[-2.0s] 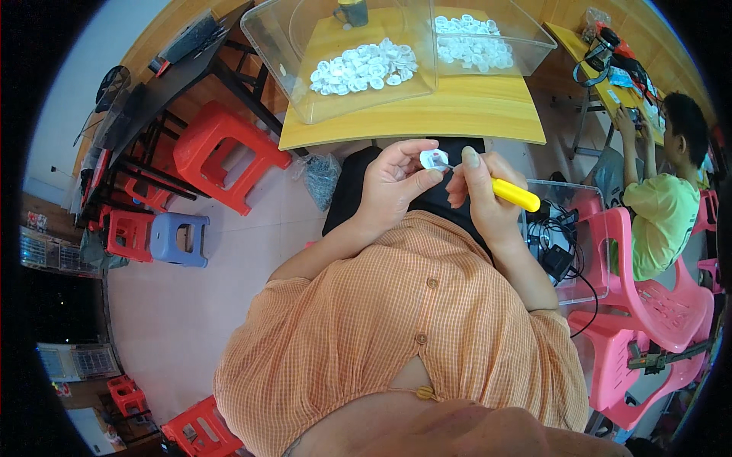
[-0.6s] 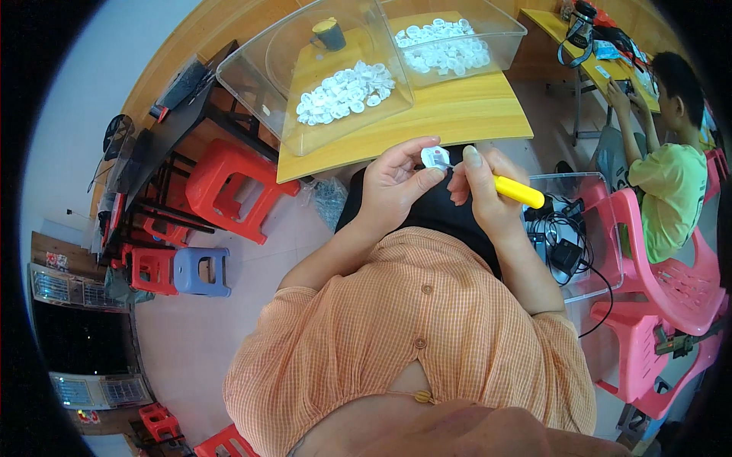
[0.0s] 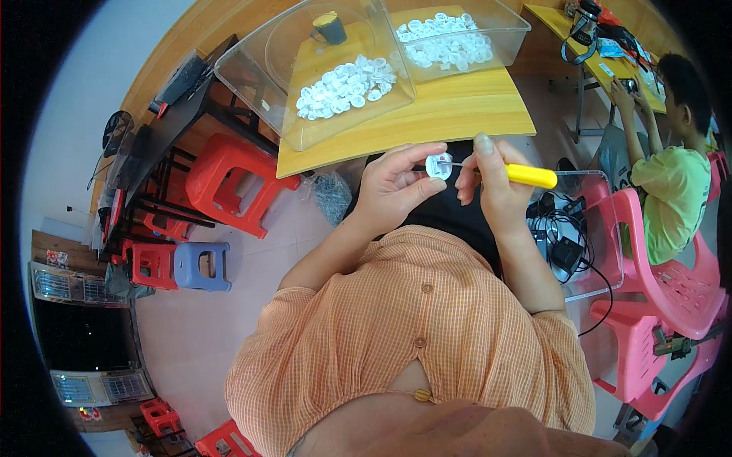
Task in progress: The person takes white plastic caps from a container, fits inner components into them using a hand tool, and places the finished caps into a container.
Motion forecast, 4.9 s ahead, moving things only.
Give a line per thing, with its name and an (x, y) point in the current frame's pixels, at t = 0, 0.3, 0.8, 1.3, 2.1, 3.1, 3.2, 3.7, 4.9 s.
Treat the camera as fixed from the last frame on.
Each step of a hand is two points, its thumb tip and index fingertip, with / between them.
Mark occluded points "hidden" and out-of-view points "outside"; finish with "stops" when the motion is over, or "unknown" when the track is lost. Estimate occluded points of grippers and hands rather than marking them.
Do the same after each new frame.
yellow-handled screwdriver: (515, 173) (532, 162) (526, 167) (496, 166) (481, 170) (461, 173) (460, 173) (492, 180) (494, 168)
white plastic cap: (439, 166) (455, 105) hidden hidden hidden hidden hidden hidden hidden
white plastic cap: hidden hidden hidden hidden hidden (411, 173) (411, 172) (393, 154) (405, 171)
left hand: (439, 186)/(441, 148) (457, 122)/(455, 91) (461, 46)/(457, 22) (348, 92)/(345, 81) (335, 83)/(335, 75) (409, 183)/(408, 152) (411, 185)/(411, 155) (373, 154)/(396, 143) (403, 185)/(404, 154)
right hand: (480, 144)/(470, 168) (505, 127)/(490, 149) (499, 134)/(486, 153) (466, 140)/(460, 157) (448, 148)/(446, 164) (424, 163)/(423, 173) (424, 164)/(422, 173) (456, 156)/(445, 165) (469, 142)/(450, 160)

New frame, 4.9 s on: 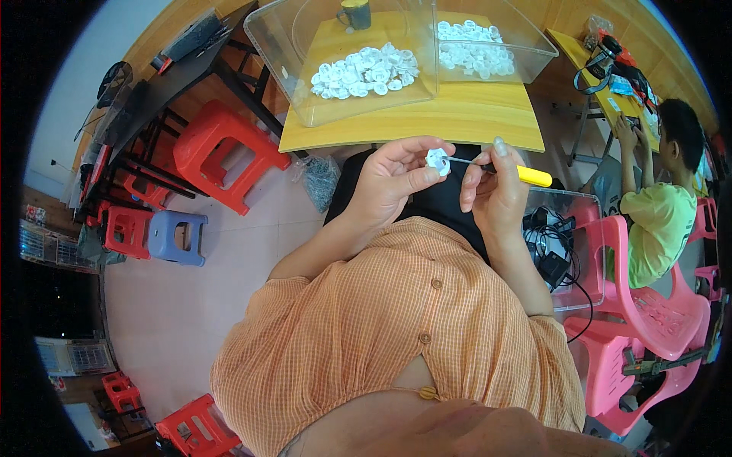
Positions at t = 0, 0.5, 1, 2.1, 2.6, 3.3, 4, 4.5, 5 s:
yellow-handled screwdriver: (523, 174) (519, 175) (522, 173) (522, 179) (510, 188) (520, 183) (513, 194) (506, 194) (513, 194)
right hand: (504, 146)/(482, 159) (502, 146)/(481, 161) (503, 144)/(483, 159) (502, 150)/(481, 164) (488, 157)/(473, 171) (500, 154)/(479, 167) (491, 160)/(473, 172) (481, 160)/(468, 177) (488, 161)/(474, 177)

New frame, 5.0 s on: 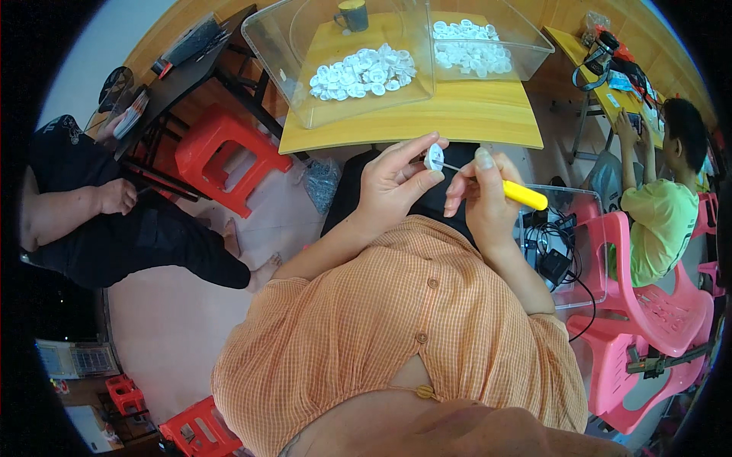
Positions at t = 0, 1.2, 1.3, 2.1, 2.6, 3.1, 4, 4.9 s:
yellow-handled screwdriver: (509, 190) (521, 184) (518, 184) (513, 174) (501, 152) (497, 159) (495, 180) (494, 171)
left hand: (434, 178)/(434, 137) (431, 167)/(436, 136) (431, 168)/(437, 137) (429, 162)/(437, 134) (424, 157)/(429, 128) stops
right hand: (483, 157)/(469, 174) (500, 152)/(479, 166) (497, 154)/(478, 168) (486, 148)/(473, 164) (480, 141)/(468, 138) (477, 152)/(472, 144) (464, 178)/(467, 170) (468, 167)/(472, 157)

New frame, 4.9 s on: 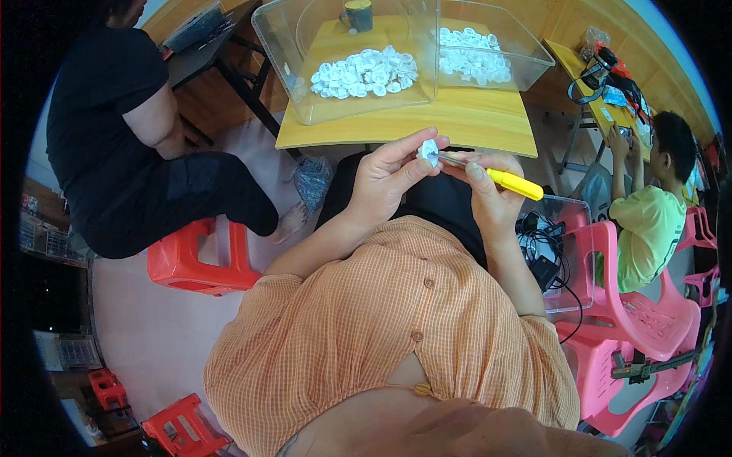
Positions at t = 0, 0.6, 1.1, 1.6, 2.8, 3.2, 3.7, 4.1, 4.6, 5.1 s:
yellow-handled screwdriver: (495, 176) (490, 181) (496, 179) (518, 163) (507, 171) (504, 178) (516, 172) (513, 178) (512, 176) (507, 181)
white plastic cap: (428, 152) (426, 152) (428, 154) (446, 142) (445, 140) (444, 144) (449, 152) stops
left hand: (426, 163)/(431, 130) (425, 163)/(430, 131) (425, 164)/(431, 131) (445, 153)/(445, 123) (440, 151)/(444, 122) (439, 155)/(444, 122) (444, 167)/(452, 131) (444, 167)/(453, 134) stops
right hand: (471, 170)/(475, 162) (463, 174)/(467, 165) (474, 172)/(476, 163) (503, 149)/(497, 144) (480, 162)/(483, 155) (476, 167)/(479, 160) (495, 162)/(493, 156) (485, 169)/(489, 160) (482, 167)/(484, 159) (480, 170)/(483, 165)

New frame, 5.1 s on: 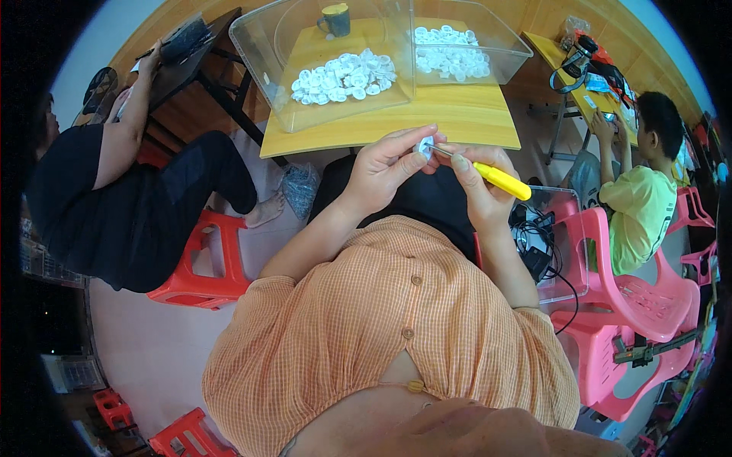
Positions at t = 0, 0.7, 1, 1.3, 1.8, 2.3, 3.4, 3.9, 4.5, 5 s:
yellow-handled screwdriver: (485, 171) (491, 168) (493, 168) (492, 170) (487, 172) (475, 187) (462, 206) (450, 209) (453, 213) (455, 214)
white plastic cap: (424, 147) (423, 147) (422, 144) (420, 146) (420, 153) (393, 146) (389, 156) (387, 158) stops
left hand: (423, 160)/(433, 130) (418, 156)/(431, 128) (412, 148)/(428, 123) (409, 146)/(429, 125) (405, 152)/(431, 135) (378, 120)/(410, 141) (377, 129)/(402, 152) (373, 135)/(397, 152) (366, 133)/(393, 151) (364, 133)/(395, 147)
right hand: (457, 162)/(460, 157) (467, 159)/(466, 153) (466, 158)/(466, 153) (463, 159)/(465, 153) (458, 166)/(459, 160) (444, 177)/(438, 169) (433, 179)/(417, 196) (423, 181)/(407, 194) (430, 185)/(407, 199) (427, 186)/(411, 199)

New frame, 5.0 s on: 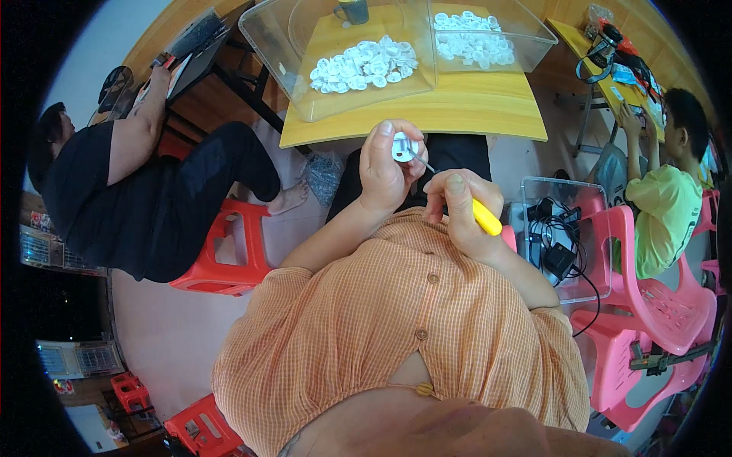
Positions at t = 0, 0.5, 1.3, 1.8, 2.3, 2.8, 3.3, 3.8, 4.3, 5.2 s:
yellow-handled screwdriver: (477, 210) (488, 184) (557, 174) (500, 175) (504, 172) (502, 170) (492, 168) (494, 159) (490, 148) (518, 151)
white plastic cap: (403, 147) (421, 136) hidden hidden hidden hidden hidden hidden hidden hidden
white plastic cap: hidden hidden hidden hidden hidden hidden hidden hidden (452, 138) (434, 133)
left hand: (382, 123)/(415, 137) (405, 115)/(429, 129) (563, 21)/outside unknown
right hand: (448, 179)/(431, 192) (461, 149)/(443, 172) (556, 138)/(523, 138) (483, 146)/(458, 159) (488, 142)/(464, 155) (480, 140)/(459, 153) (470, 141)/(453, 154) (473, 132)/(457, 144) (470, 128)/(457, 132) (526, 140)/(495, 127)

